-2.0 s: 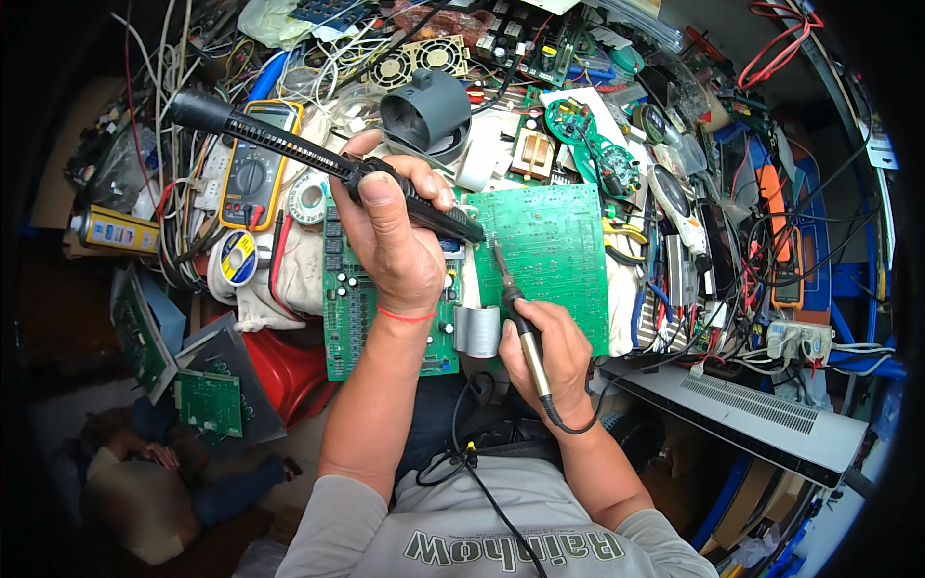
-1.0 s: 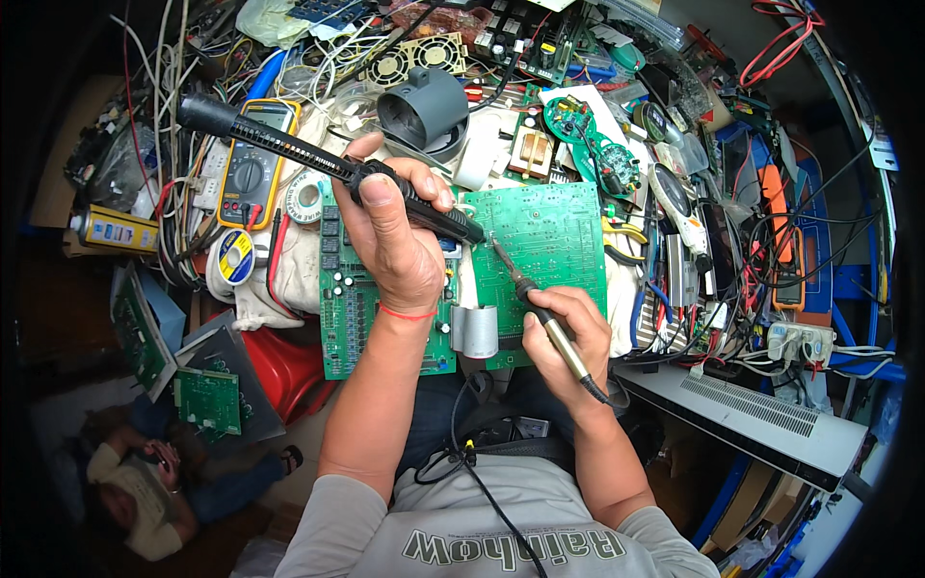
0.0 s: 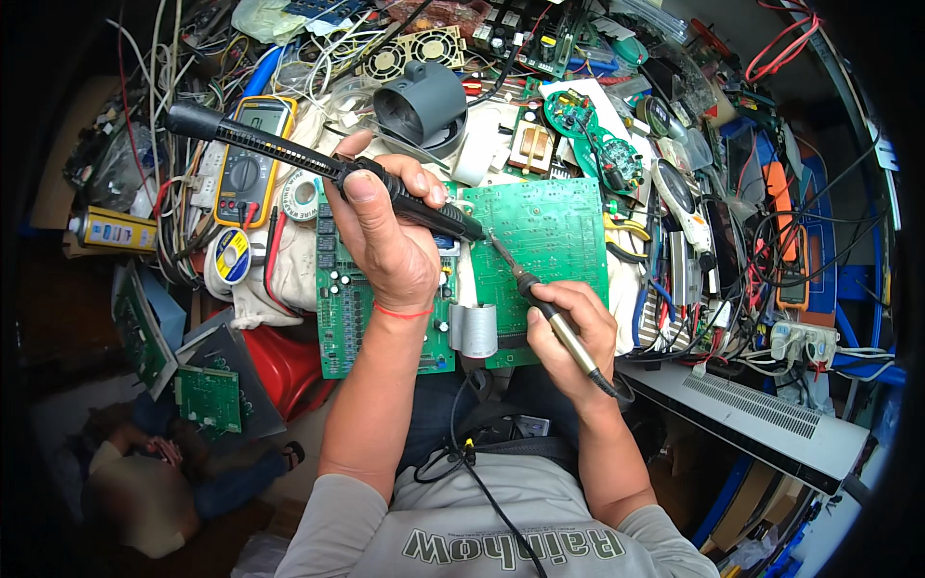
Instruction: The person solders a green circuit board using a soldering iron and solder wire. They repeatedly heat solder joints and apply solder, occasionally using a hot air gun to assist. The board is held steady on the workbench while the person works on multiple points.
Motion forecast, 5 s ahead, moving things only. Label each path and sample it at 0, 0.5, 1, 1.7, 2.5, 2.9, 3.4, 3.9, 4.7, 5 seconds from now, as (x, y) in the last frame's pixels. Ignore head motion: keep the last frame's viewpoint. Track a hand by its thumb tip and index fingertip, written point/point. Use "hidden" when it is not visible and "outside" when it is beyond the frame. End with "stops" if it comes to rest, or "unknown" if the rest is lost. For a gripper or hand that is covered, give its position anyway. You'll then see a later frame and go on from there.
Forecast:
black desoldering pump: (337, 171) (336, 171) (315, 179) (286, 368) (273, 318) (279, 317) (276, 302) (259, 436) (308, 451) (255, 443)
soldering iron: (545, 306) (555, 306) (555, 306) (574, 331) (625, 358) (625, 362) (626, 365) (578, 392) (465, 400) (519, 388)
left hand: (342, 177)/(367, 133) (341, 177)/(365, 133) (295, 194)/(338, 136) (314, 354)/(308, 352) (290, 306)/(285, 299) (302, 304)/(293, 296) (295, 292)/(289, 294) (322, 437)/(291, 393) (389, 418)/(350, 385) (326, 411)/(293, 376)
right hand: (537, 314)/(540, 289) (539, 309)/(547, 284) (538, 307)/(547, 284) (561, 350)/(554, 344) (600, 360)/(613, 356) (605, 363)/(617, 359) (604, 368)/(615, 365) (544, 415)/(561, 416) (430, 449)/(449, 440) (479, 420)/(492, 421)

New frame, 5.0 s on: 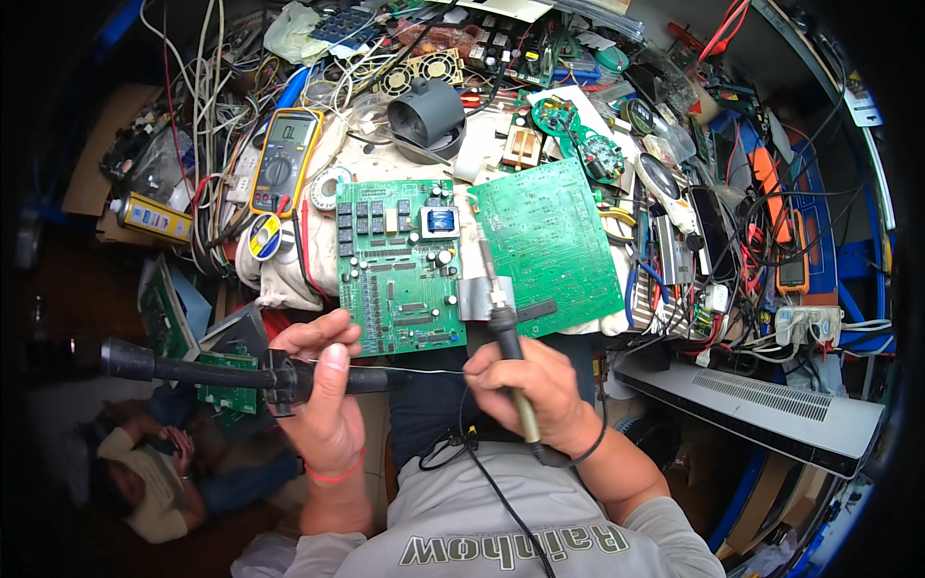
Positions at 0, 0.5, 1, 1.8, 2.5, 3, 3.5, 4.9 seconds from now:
black desoldering pump: (267, 379) (250, 388) (425, 388) (405, 229) (447, 229) stops
soldering iron: (510, 347) (565, 344) (505, 372) (606, 278) (558, 293) (556, 293) (552, 294) (541, 296)
thin strand of solder wire: (425, 371) (429, 373) (460, 389) (467, 299) (472, 233) (475, 229) stops
left hand: (334, 354)/(310, 323) (287, 385)/(265, 356) (453, 397)/(441, 380) (403, 245)/(378, 246) (415, 241)/(428, 222) stops
right hand: (475, 382)/(483, 373) (526, 368)/(533, 363) (478, 395)/(477, 391) (589, 298)/(595, 259) (549, 299)/(554, 268) (547, 301)/(552, 273) (544, 301)/(548, 274) (532, 305)/(541, 276)

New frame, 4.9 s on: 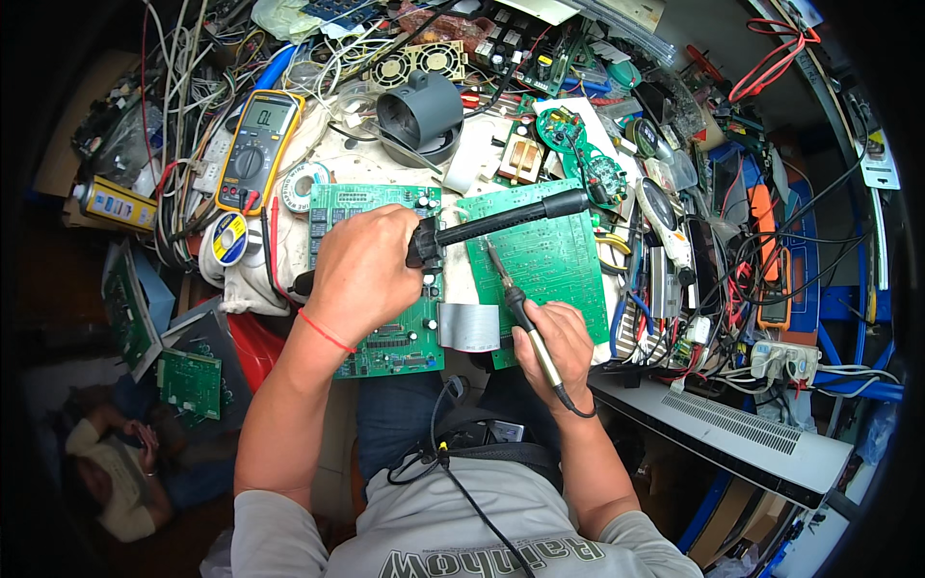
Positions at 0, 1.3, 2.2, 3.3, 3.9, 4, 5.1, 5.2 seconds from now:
black desoldering pump: (437, 240) (436, 237) (444, 239) (360, 293) (173, 255) (187, 241) (327, 213) (328, 214)
left hand: (402, 255)/(410, 239) (398, 254)/(411, 233) (404, 253)/(416, 231) (362, 301)/(349, 290) (155, 287)/(207, 189) (127, 294)/(210, 180) (345, 221)/(353, 182) (345, 221)/(353, 183)

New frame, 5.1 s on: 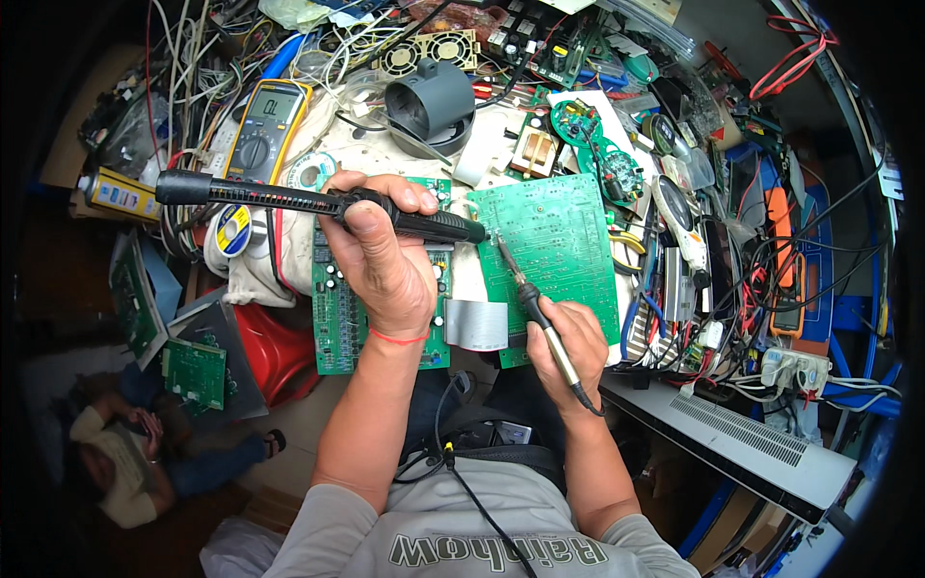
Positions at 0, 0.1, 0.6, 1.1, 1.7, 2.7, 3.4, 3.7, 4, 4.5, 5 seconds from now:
black desoldering pump: (330, 205) (330, 205) (328, 206) (335, 204) (341, 208) (263, 445) (480, 479) (484, 456) (316, 404) (253, 266) (334, 193)
soldering iron: (542, 321) (541, 321) (537, 322) (536, 322) (536, 323) (652, 377) (499, 461) (499, 432) (602, 326) (560, 316) (552, 314)
left hand: (347, 214)/(358, 173) (347, 214)/(358, 174) (342, 217)/(356, 174) (333, 220)/(361, 171) (341, 231)/(366, 175) (306, 500)/(268, 376) (500, 472)/(492, 478) (473, 453)/(480, 446) (387, 416)/(343, 386) (197, 309)/(256, 204) (352, 191)/(365, 158)
right hand: (530, 327)/(545, 299) (530, 327)/(543, 300) (527, 328)/(539, 302) (527, 327)/(541, 301) (526, 327)/(539, 301) (666, 407)/(664, 351) (510, 474)/(495, 424) (503, 449)/(490, 394) (598, 335)/(600, 303) (545, 318)/(557, 294) (540, 320)/(550, 295)

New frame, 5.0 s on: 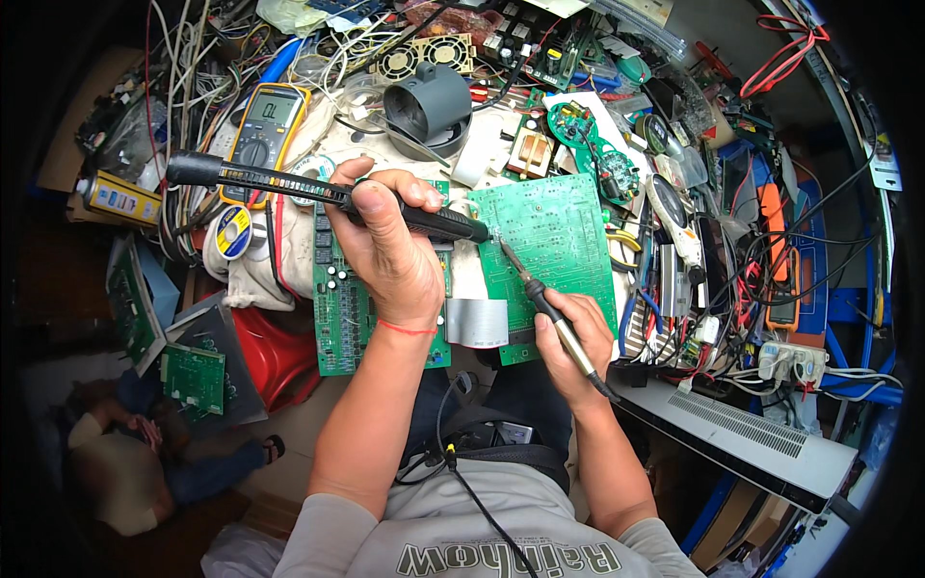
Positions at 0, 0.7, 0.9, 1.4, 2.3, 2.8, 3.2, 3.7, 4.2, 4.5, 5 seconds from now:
black desoldering pump: (337, 194) (348, 190) (349, 190) (350, 191) (246, 254) (446, 440) (486, 449) (237, 329) (350, 173) stops
soldering iron: (551, 312) (549, 312) (549, 313) (548, 313) (598, 328) (562, 405) (517, 411) (561, 315) (551, 315) stops
right hand: (539, 318)/(549, 294) (538, 320)/(548, 294) (537, 320)/(547, 293) (538, 321)/(547, 294) (585, 337)/(596, 307) (589, 417)/(551, 369) (511, 419)/(497, 379) (546, 321)/(557, 292) (536, 320)/(548, 292) stops

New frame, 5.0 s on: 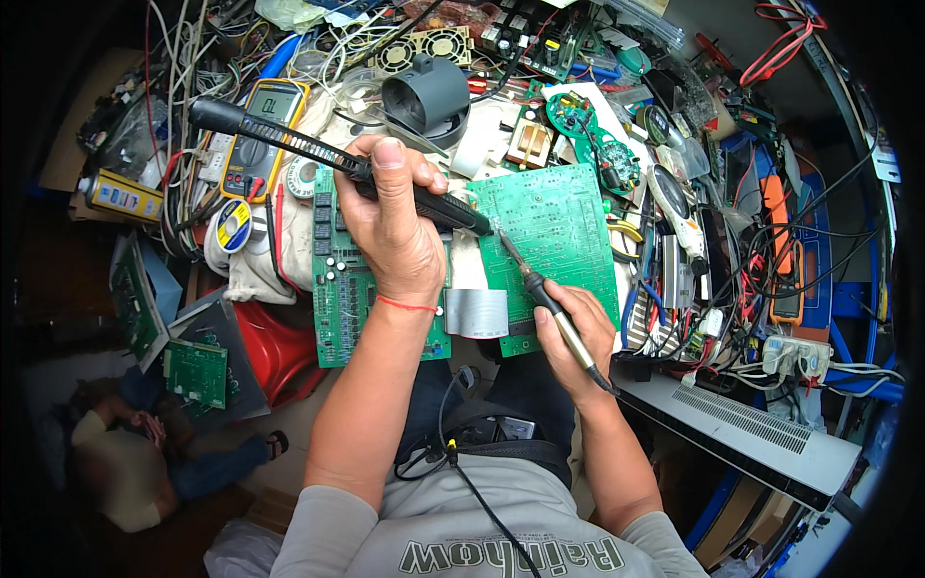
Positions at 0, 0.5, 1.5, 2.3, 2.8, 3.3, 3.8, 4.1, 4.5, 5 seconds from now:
black desoldering pump: (353, 166) (351, 165) (355, 166) (353, 176) (345, 424) (479, 472) (286, 382) (256, 263) (304, 193) (320, 184)
soldering iron: (552, 306) (559, 304) hidden (555, 303) (640, 336) (501, 448) (572, 314) (551, 314) stops
left hand: (384, 139)/(387, 139) (381, 141)/(383, 141) (387, 142)/(389, 139) (381, 168)/(393, 152) (413, 414)/(347, 386) (498, 464)/(491, 468) (359, 417)/(315, 355) (197, 290)/(258, 213) (282, 179)/(330, 157) (314, 163)/(353, 158)

